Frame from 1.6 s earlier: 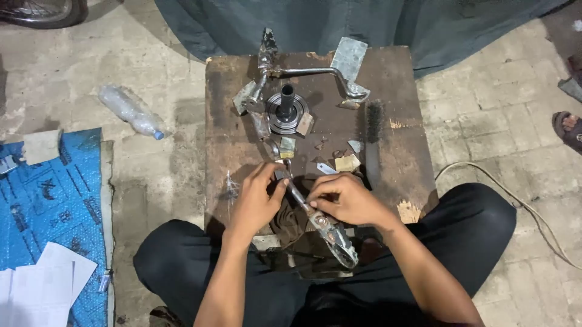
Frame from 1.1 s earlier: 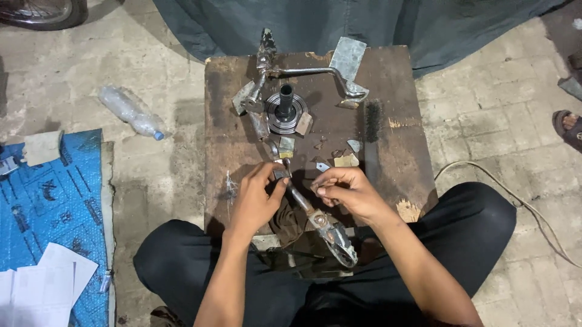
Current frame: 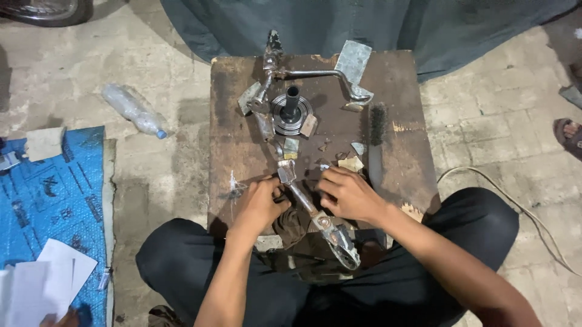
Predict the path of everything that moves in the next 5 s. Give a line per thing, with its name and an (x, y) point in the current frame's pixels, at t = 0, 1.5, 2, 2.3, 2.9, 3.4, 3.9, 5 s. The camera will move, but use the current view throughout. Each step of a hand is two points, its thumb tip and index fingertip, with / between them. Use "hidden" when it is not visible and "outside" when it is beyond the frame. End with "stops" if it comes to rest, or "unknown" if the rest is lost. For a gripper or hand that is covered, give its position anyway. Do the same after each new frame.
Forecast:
left hand: (289, 206)/(282, 201) (289, 206)/(280, 201) (288, 205)/(281, 198) (287, 204)/(281, 194) (286, 180)/(285, 160) (286, 184)/(288, 161) (282, 182)/(285, 160) (281, 182)/(286, 162)
right hand: (322, 192)/(327, 194) (312, 190)/(312, 185) (313, 187)/(317, 184) (322, 180)/(321, 176) (313, 201)/(311, 197) (309, 201)/(308, 196) (307, 201)/(304, 197) (304, 201)/(304, 197)

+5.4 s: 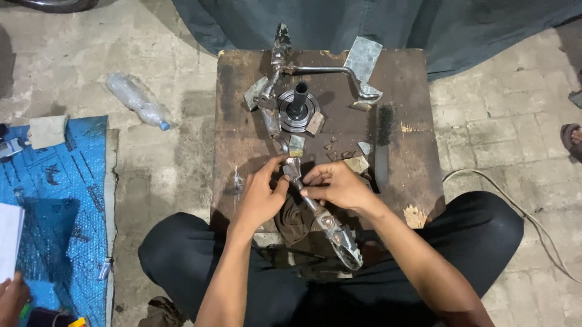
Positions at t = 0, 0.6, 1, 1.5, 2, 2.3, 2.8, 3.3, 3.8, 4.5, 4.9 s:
right hand: (304, 194)/(304, 183) (308, 199)/(305, 192) (306, 197)/(304, 193) (319, 213)/(305, 195) (316, 212)/(304, 194) (308, 199)/(307, 190) (301, 187)/(300, 181) (307, 189)/(308, 184) (311, 195)/(308, 191) (313, 194)/(307, 194) (312, 189)/(306, 192)

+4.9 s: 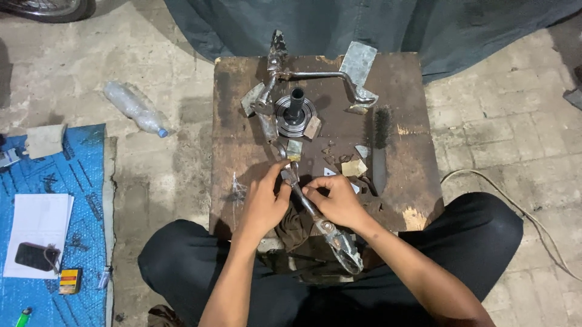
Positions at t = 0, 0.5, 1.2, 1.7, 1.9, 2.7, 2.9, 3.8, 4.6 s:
left hand: (284, 184)/(287, 163) (285, 184)/(288, 161) (286, 185)/(289, 162) (286, 185)/(287, 162) (286, 185)/(287, 162) (285, 186)/(283, 157) (284, 187)/(279, 154) (285, 189)/(282, 156) (285, 189)/(284, 156)
right hand: (310, 191)/(304, 195) (306, 192)/(302, 189) (309, 184)/(306, 178) (298, 176)/(300, 165) (295, 175)/(293, 161) (296, 173)/(299, 167) (296, 179)/(297, 171) (297, 172)/(300, 164) (296, 172)/(299, 166)

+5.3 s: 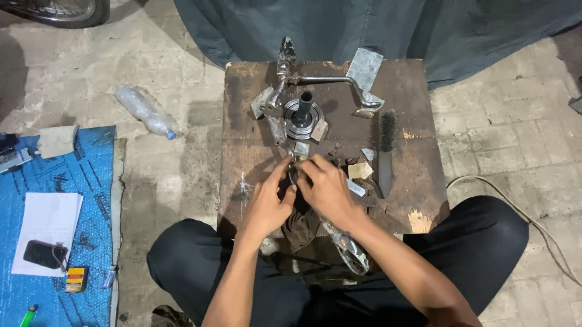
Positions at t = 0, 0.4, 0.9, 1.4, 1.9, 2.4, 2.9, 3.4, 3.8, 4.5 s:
left hand: (291, 189)/(289, 159) (292, 188)/(290, 158) (294, 188)/(292, 159) (294, 190)/(292, 159) (292, 189)/(289, 161) (294, 189)/(290, 158) (292, 182)/(284, 163) (299, 179)/(295, 168) (299, 177)/(295, 166) (306, 190)/(303, 167)
right hand: (303, 174)/(299, 170) (317, 155)/(313, 155) (325, 168)/(324, 159) (349, 168)/(347, 157) (340, 179)/(341, 177) (333, 178)/(330, 172) (314, 180)/(318, 175) (321, 215)/(322, 197) (328, 188)/(321, 180) (327, 180)/(324, 187)

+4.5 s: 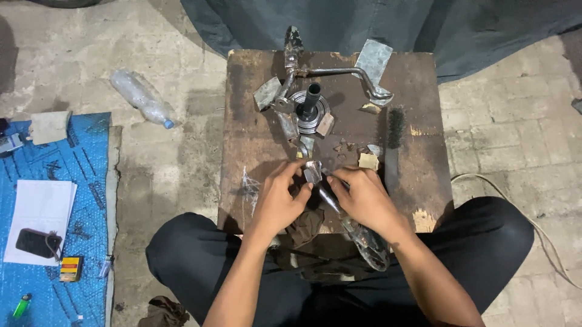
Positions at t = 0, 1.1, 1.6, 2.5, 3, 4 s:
right hand: (332, 177)/(328, 183) (331, 190)/(334, 198) (331, 192)/(337, 200) (336, 194)/(333, 193) (333, 197)/(330, 194) (335, 193)/(334, 191)

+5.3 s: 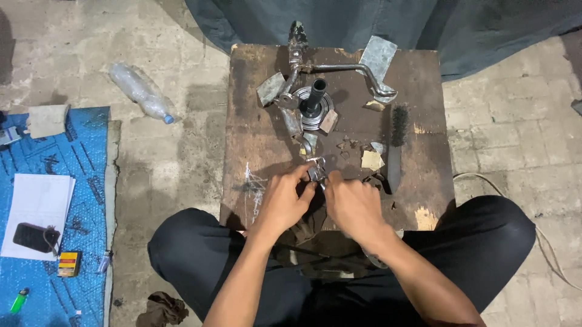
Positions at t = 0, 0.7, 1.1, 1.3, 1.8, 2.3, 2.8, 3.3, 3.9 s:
right hand: (332, 191)/(336, 192) (335, 194)/(339, 198) (332, 193)/(337, 200) (333, 191)/(336, 198) (333, 193)/(335, 194) (329, 192)/(329, 185) (331, 191)/(328, 184) (329, 187)/(327, 183) (327, 184)/(321, 180)

